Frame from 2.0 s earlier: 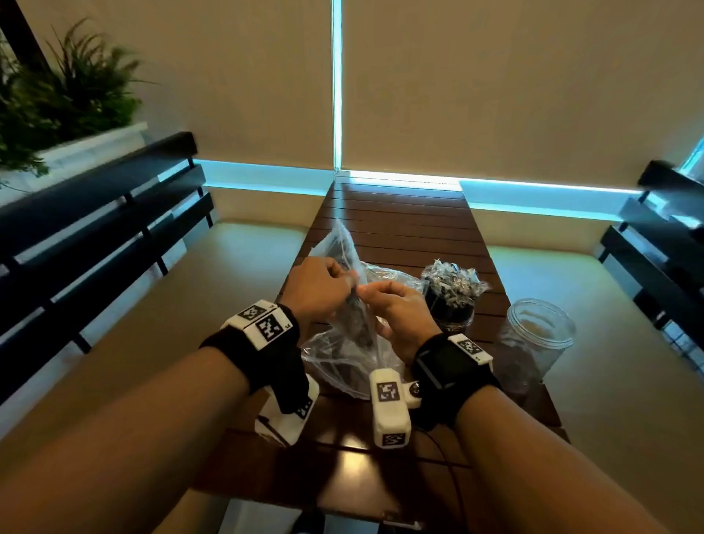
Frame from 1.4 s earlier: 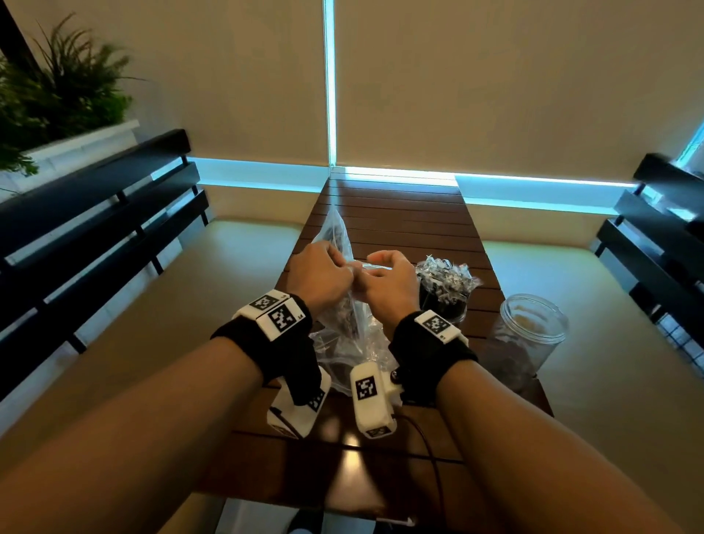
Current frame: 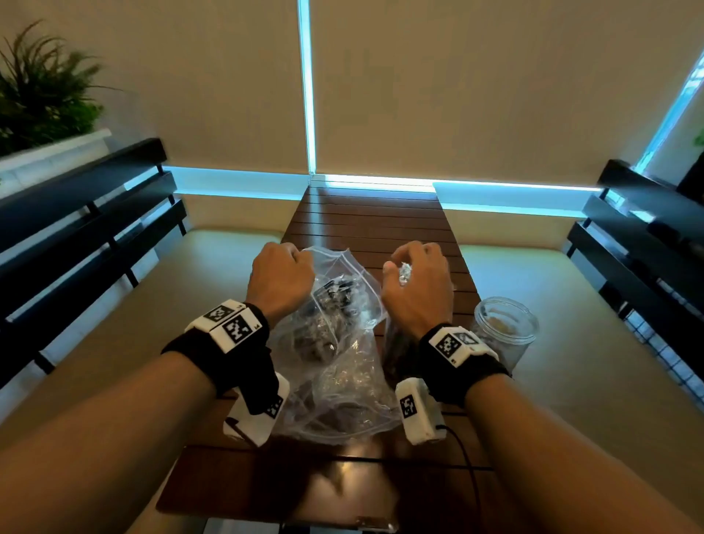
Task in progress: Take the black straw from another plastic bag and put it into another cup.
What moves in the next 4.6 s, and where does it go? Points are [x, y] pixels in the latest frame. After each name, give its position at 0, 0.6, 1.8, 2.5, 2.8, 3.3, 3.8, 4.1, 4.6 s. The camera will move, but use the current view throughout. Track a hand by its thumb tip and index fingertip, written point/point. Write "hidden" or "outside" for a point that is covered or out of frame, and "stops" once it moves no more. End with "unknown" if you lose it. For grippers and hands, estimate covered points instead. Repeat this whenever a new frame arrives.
clear zip bag of black straws: [326, 314] [339, 321] [337, 356] [304, 371] [307, 364] [312, 373] [298, 389] [295, 389] [313, 362]
bunch of wrapped black straws: hidden hidden hidden hidden [327, 314] [317, 296] [355, 279] [353, 272] [491, 224]
left hand: [301, 245]/[301, 272] [309, 253]/[312, 278] [321, 279]/[320, 305] [307, 293]/[304, 313] [331, 315]/[320, 299] [321, 315]/[317, 306] [337, 335]/[331, 325] [332, 331]/[324, 327] [312, 314]/[314, 315]
right hand: [387, 264]/[392, 260] [388, 315]/[404, 274] [360, 318]/[350, 309] [329, 345]/[335, 339] [328, 313]/[347, 320] [328, 281]/[328, 282] [347, 236]/[353, 244] [336, 229]/[344, 236] [470, 180]/[476, 186]

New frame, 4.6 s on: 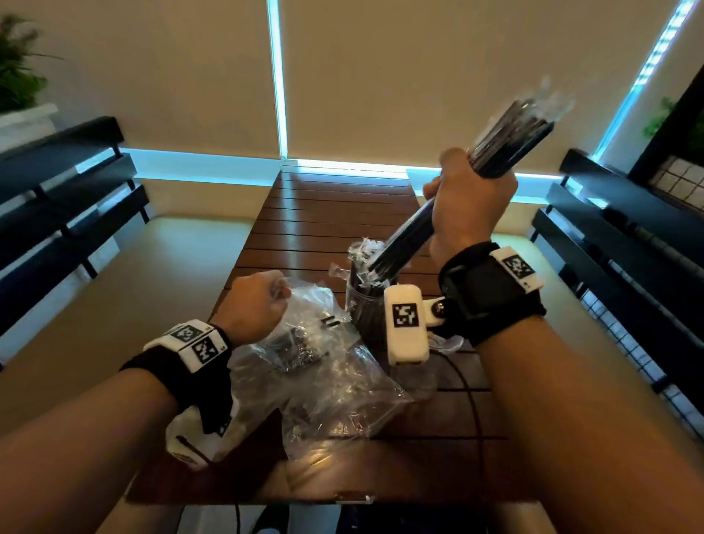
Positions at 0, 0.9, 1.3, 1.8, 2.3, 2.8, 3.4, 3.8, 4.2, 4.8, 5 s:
clear zip bag of black straws: [288, 344] [342, 310] [335, 338] [335, 341] [347, 342] [334, 354] [338, 357] [334, 358] [335, 363] [340, 355] [338, 348]
bunch of wrapped black straws: [460, 193] [461, 291] [443, 297] [446, 300] [455, 300] [470, 299] stops
bunch of wrapped black straws: hidden hidden hidden hidden hidden hidden [358, 288] [366, 260] [371, 245] [558, 193] [526, 238]
left hand: [286, 296]/[288, 297] [289, 241]/[303, 231] [304, 262]/[315, 265] [297, 262]/[309, 268] [318, 262]/[327, 260] [329, 263]/[343, 261] [327, 277]/[347, 278] [366, 306]/[358, 278] [372, 290]/[374, 276] [326, 286]/[347, 286] [321, 278]/[336, 279]
right hand: [441, 157]/[446, 163] [422, 275]/[428, 283] [391, 285]/[420, 267] [425, 274]/[420, 282] [374, 262]/[376, 266] [366, 335]/[368, 333] [358, 292]/[354, 281] [363, 242]/[368, 239] [326, 251]/[343, 231] [552, 124]/[569, 147] [503, 169]/[511, 192]

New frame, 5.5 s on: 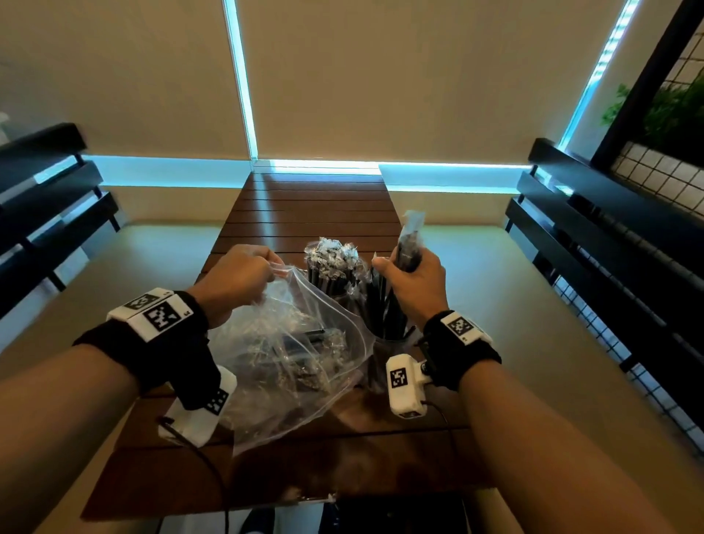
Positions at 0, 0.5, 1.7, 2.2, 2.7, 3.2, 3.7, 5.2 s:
clear zip bag of black straws: [295, 352] [292, 350] [292, 349] [293, 352] [296, 350] [293, 346] [274, 348] [275, 350]
bunch of wrapped black straws: [403, 281] [390, 301] hidden hidden hidden hidden hidden hidden
left hand: [270, 275]/[281, 279] [268, 275]/[282, 279] [268, 279]/[283, 281] [271, 282]/[286, 284] [274, 286]/[291, 286] [272, 278]/[288, 280] [291, 253]/[292, 259] [271, 304]/[276, 307]
right hand: [374, 257]/[387, 259] [372, 236]/[402, 216] [374, 256]/[381, 225] [345, 315]/[424, 249] [345, 289]/[360, 265] [349, 263]/[402, 225] [277, 333]/[289, 323] [340, 326]/[353, 318]

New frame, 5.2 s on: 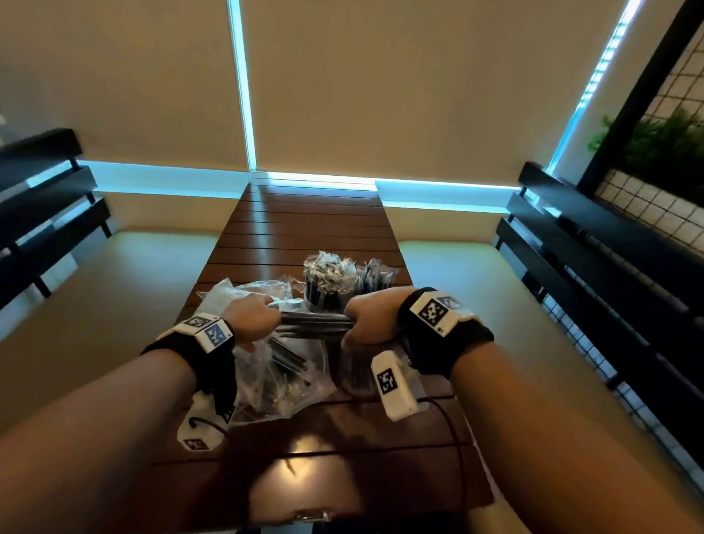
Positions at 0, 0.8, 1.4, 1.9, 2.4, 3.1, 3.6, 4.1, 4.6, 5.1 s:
clear zip bag of black straws: [275, 363] [239, 344] [239, 344] [239, 344] [239, 344] [239, 344] [239, 344] [239, 344] [239, 344] [277, 382]
bunch of wrapped black straws: [315, 324] [289, 230] [350, 210] [329, 226] [320, 233] [345, 269] [354, 282] hidden hidden hidden
left hand: [272, 317]/[276, 320] [304, 172]/[302, 195] [403, 199]/[383, 228] [372, 232]/[349, 242] [363, 239]/[342, 250] [377, 283]/[365, 291] [389, 300]/[357, 265] [380, 298]/[372, 256] [359, 261]/[349, 243] [296, 334]/[296, 328]
right hand: [342, 341]/[355, 334] [297, 294]/[306, 277] [387, 252]/[337, 246] [392, 323]/[421, 274] [340, 324]/[391, 256] [358, 303]/[369, 308] [361, 312]/[376, 316] [367, 309]/[378, 317] [367, 287]/[402, 259] [325, 367]/[329, 378]

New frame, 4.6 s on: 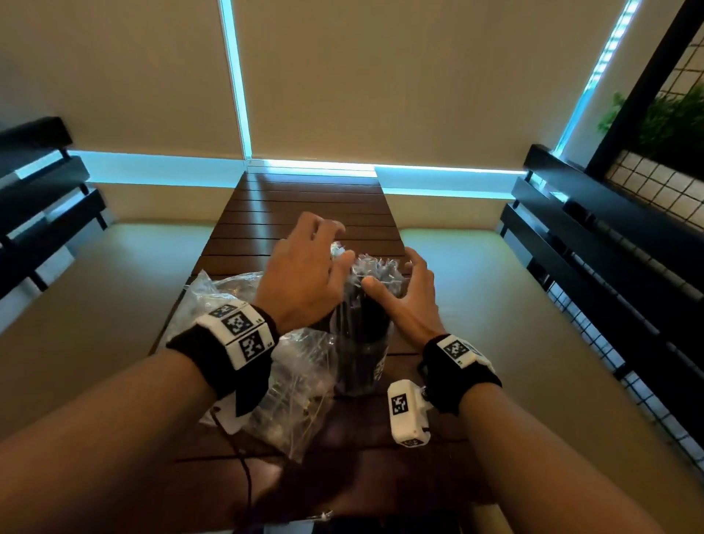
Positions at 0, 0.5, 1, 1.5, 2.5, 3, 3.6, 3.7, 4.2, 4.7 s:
clear zip bag of black straws: [280, 380] [265, 386] [235, 377] [236, 389] [246, 385] stops
bunch of wrapped black straws: hidden hidden hidden hidden [321, 208] [238, 172] [346, 160] [337, 143] [339, 219] [334, 223]
left hand: [354, 251]/[343, 231] [289, 330]/[289, 323] [273, 310]/[286, 313] [266, 322]/[281, 317] [231, 188]/[272, 237] [267, 115]/[253, 140] [406, 151]/[376, 175] [409, 141]/[378, 164] [384, 213]/[364, 228] [371, 223]/[351, 238]
right hand: [363, 279]/[402, 248] [320, 364]/[324, 376] [246, 381]/[263, 358] [266, 360]/[273, 355] [334, 256]/[346, 273] [274, 239]/[281, 252] [390, 219]/[330, 215] [395, 225]/[327, 227] [373, 319]/[427, 266] [345, 319]/[361, 298]

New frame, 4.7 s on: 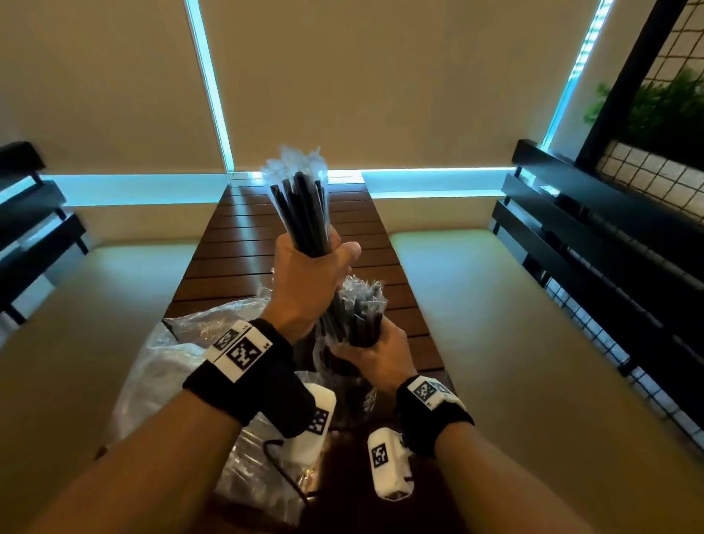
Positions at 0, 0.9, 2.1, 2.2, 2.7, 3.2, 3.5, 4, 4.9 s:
clear zip bag of black straws: [220, 413] [220, 413] [220, 413] [220, 413] [220, 413] [206, 466] [202, 459] [205, 464] [244, 446]
bunch of wrapped black straws: [311, 248] [292, 280] hidden hidden hidden hidden hidden hidden hidden
left hand: [353, 245]/[331, 264] [325, 277]/[316, 281] [367, 306]/[367, 263] [366, 324]/[366, 275] [289, 346]/[283, 333] [248, 388]/[255, 379] [244, 371]/[258, 371] [245, 372]/[254, 368] [260, 309]/[262, 330]
right hand: [334, 347]/[351, 322] [353, 347]/[351, 328] [358, 338]/[358, 314] [356, 342]/[357, 312] [327, 337]/[396, 259] [277, 442]/[276, 456] [271, 406]/[280, 386] [251, 413]/[259, 420] [340, 309]/[332, 289]

